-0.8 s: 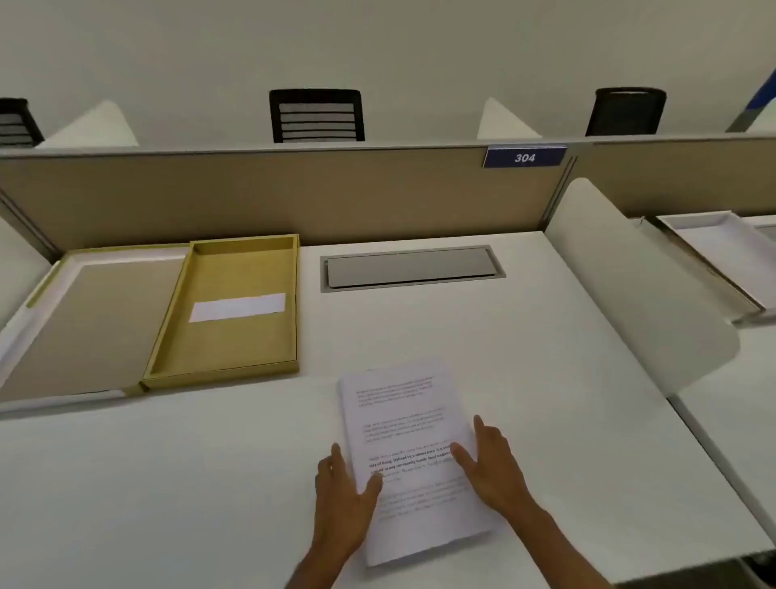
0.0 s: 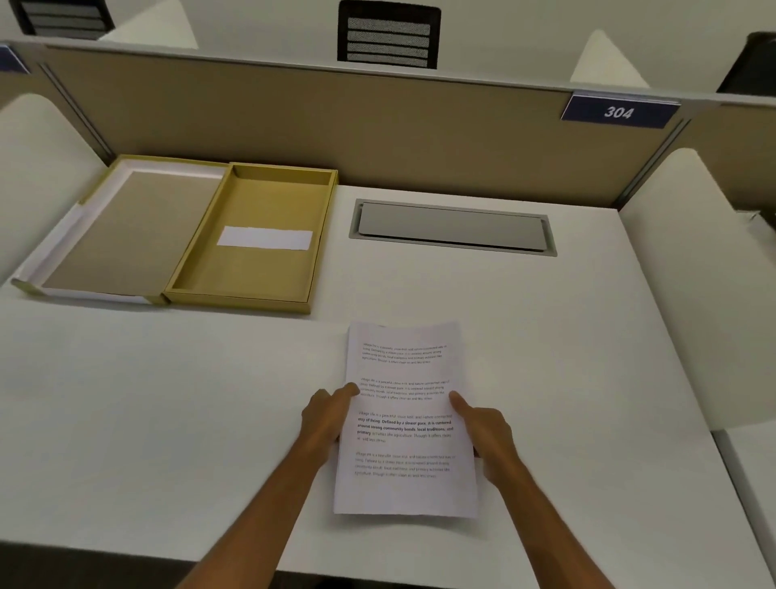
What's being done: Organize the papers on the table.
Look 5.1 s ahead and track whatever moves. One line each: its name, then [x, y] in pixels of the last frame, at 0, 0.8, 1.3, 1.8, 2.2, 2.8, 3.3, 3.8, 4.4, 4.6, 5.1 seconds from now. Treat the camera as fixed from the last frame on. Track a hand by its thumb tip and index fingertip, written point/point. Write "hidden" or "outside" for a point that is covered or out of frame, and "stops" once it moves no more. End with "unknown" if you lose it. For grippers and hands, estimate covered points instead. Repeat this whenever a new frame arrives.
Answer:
stack of printed papers: [405, 417] [414, 373] [412, 360] [408, 361] [410, 355] [409, 351] [404, 350] [408, 354] [404, 360] [404, 353] [373, 365]
left hand: [356, 390]/[346, 404] [360, 374]/[361, 356] [340, 374]/[348, 346] [343, 374]/[349, 340] [358, 340]/[338, 310] [331, 312]/[347, 316] [334, 303]/[341, 299] [342, 358]/[344, 329] [332, 372]/[338, 340] [331, 371]/[341, 349] [312, 359]/[317, 349]
right hand: [452, 395]/[449, 423] [459, 389]/[463, 354] [458, 384]/[457, 363] [456, 386]/[453, 363] [480, 365]/[497, 331] [493, 319]/[475, 322] [454, 365]/[473, 330] [462, 372]/[466, 343] [458, 380]/[459, 351] [463, 377]/[457, 350] [429, 361]/[424, 348]

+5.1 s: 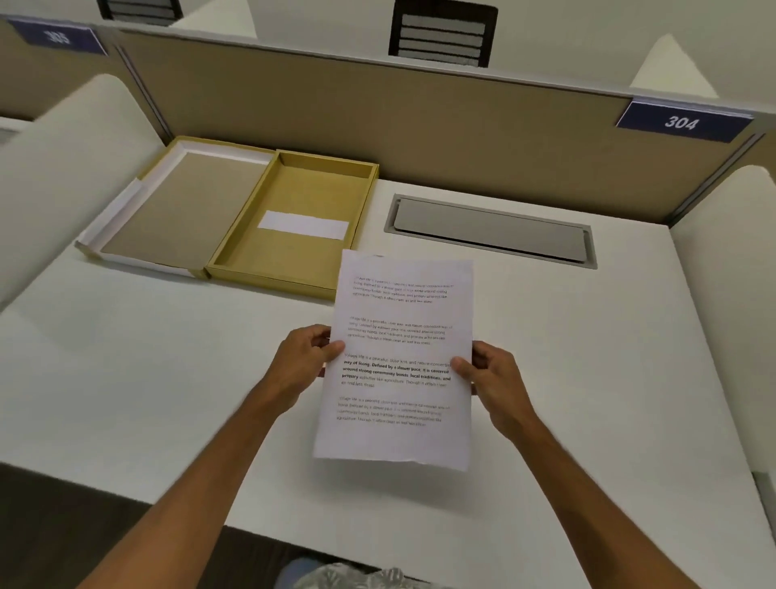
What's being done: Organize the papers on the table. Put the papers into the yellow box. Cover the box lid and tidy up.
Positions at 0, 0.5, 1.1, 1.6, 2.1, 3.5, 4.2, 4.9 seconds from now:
stack of printed papers: [398, 357] [314, 319] [282, 213] [300, 211] [301, 217] [277, 204] hidden hidden
yellow box lid: [182, 206] [182, 206] [182, 206] [182, 206] [182, 206] [166, 180] [294, 208] [310, 226]
left hand: [339, 345]/[345, 335] [262, 303]/[268, 301] [244, 199]/[241, 200] [271, 198]/[264, 199] [268, 206]/[261, 203] [168, 249]/[145, 237] [237, 279]/[235, 241] [228, 278]/[230, 257]
right hand: [454, 360]/[450, 346] [368, 320]/[373, 311] [323, 215]/[327, 210] [336, 209]/[340, 210] [336, 216]/[346, 218] [306, 237]/[306, 235] [311, 218]/[328, 235] [337, 268]/[355, 264]

